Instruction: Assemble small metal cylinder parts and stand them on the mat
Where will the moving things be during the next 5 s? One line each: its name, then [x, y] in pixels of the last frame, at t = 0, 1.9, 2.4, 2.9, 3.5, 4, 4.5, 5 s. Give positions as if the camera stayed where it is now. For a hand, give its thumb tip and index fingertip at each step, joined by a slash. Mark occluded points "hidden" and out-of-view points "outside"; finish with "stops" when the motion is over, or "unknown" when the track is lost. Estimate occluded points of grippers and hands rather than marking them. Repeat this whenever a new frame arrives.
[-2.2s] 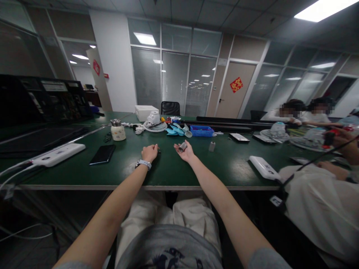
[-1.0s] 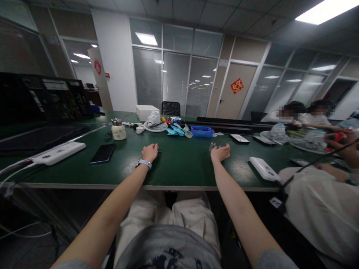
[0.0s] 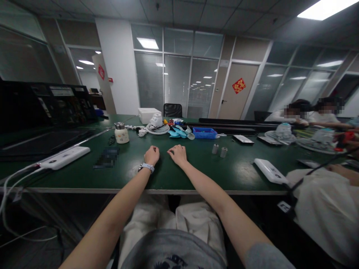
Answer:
small metal cylinder: [215, 149] [215, 149] [215, 149] [215, 149] [196, 148] [179, 147] [173, 153] [176, 151]
left hand: [157, 148]/[157, 149] [175, 156]/[177, 155] unknown
right hand: [169, 150]/[170, 151] [200, 145]/[204, 137] [158, 178]/[154, 168] [175, 154]/[176, 143] [214, 147]/[214, 142] [179, 149]/[177, 140] [170, 157]/[173, 143] [172, 156]/[177, 144]

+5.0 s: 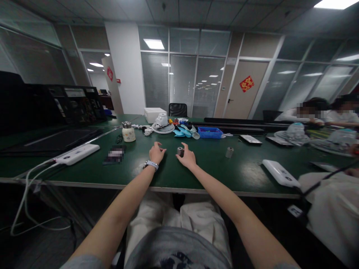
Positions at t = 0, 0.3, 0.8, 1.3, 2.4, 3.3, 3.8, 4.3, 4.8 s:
small metal cylinder: [229, 152] [229, 152] [229, 152] [229, 152] [229, 152] hidden hidden [229, 150] [229, 144]
small metal cylinder: [181, 151] [182, 151] [193, 149] [216, 143] [222, 150] stops
right hand: [177, 155]/[182, 143] [177, 155]/[181, 150] [192, 143]/[190, 145] [213, 142]/[217, 142] [164, 153]/[167, 150] [226, 144]/[226, 145] [225, 144]/[226, 145] [229, 148]/[234, 148] [226, 141]/[229, 141]

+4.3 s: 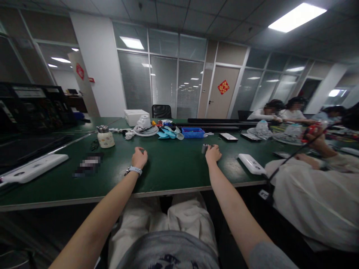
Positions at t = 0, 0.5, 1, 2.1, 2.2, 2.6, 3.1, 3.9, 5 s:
small metal cylinder: [209, 148] [209, 142] [158, 151] [161, 152] [161, 151] [172, 147] [218, 146] [216, 151] [216, 151]
left hand: [145, 151]/[142, 149] [145, 151]/[143, 149] [155, 147]/[155, 146] [152, 154]/[148, 151] [151, 152]/[148, 150] [146, 148]/[145, 150] [146, 148]/[145, 150] [140, 149]/[142, 149] [142, 151]/[143, 150]
right hand: [210, 146]/[214, 146] [207, 140]/[209, 139] [155, 151]/[157, 148] [157, 154]/[160, 153] [160, 149]/[162, 152] [171, 143]/[172, 148] [216, 142]/[220, 143] [151, 157]/[155, 153] [218, 145]/[218, 145]

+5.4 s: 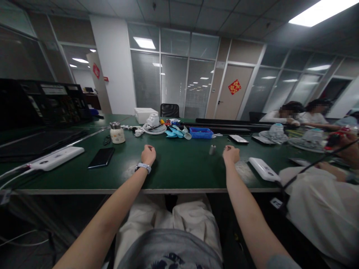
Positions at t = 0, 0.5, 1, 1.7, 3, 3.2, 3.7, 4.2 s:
small metal cylinder: [212, 149] [212, 149] [211, 149] [171, 152] [175, 154] [173, 153] [174, 153] [178, 151]
left hand: [152, 148]/[152, 148] [152, 148]/[152, 148] [159, 148]/[157, 147] [169, 148]/[169, 147] [162, 153]/[159, 153] [161, 152]/[159, 153] [162, 153]/[159, 153] [163, 152]/[162, 151]
right hand: [228, 147]/[228, 147] [219, 144]/[223, 140] [205, 150]/[209, 147] [167, 155]/[171, 151] [168, 155]/[175, 152] [168, 155]/[175, 152] [169, 156]/[172, 155] [175, 155]/[177, 154]

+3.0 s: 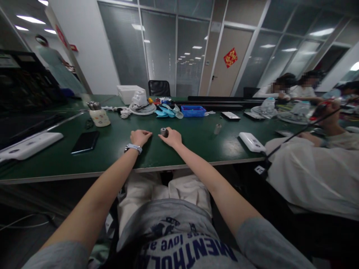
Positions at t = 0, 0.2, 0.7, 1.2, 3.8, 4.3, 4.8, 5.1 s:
small metal cylinder: [164, 132] [163, 131] [164, 131] [168, 129] [179, 127] stops
right hand: [157, 134]/[165, 130] [157, 134]/[164, 131] [159, 135]/[162, 134] [164, 133]/[167, 132] [175, 129]/[178, 128] stops

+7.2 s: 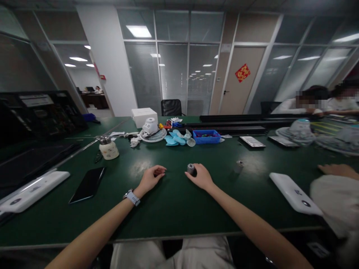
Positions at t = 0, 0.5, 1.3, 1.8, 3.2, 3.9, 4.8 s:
small metal cylinder: [191, 170] [191, 169] [195, 165] [195, 164] [195, 164] [222, 158] [222, 158]
left hand: [166, 175]/[166, 171] [165, 177]/[166, 171] [166, 176]/[167, 169] [168, 171]/[168, 165] [171, 170]/[172, 165] [163, 160]/[165, 161] [163, 159]/[166, 161]
right hand: [187, 173]/[190, 169] [185, 171]/[189, 169] [189, 167]/[194, 168] [190, 166]/[194, 166] [192, 167]/[192, 162] [218, 156]/[222, 147] [222, 148]/[223, 149]

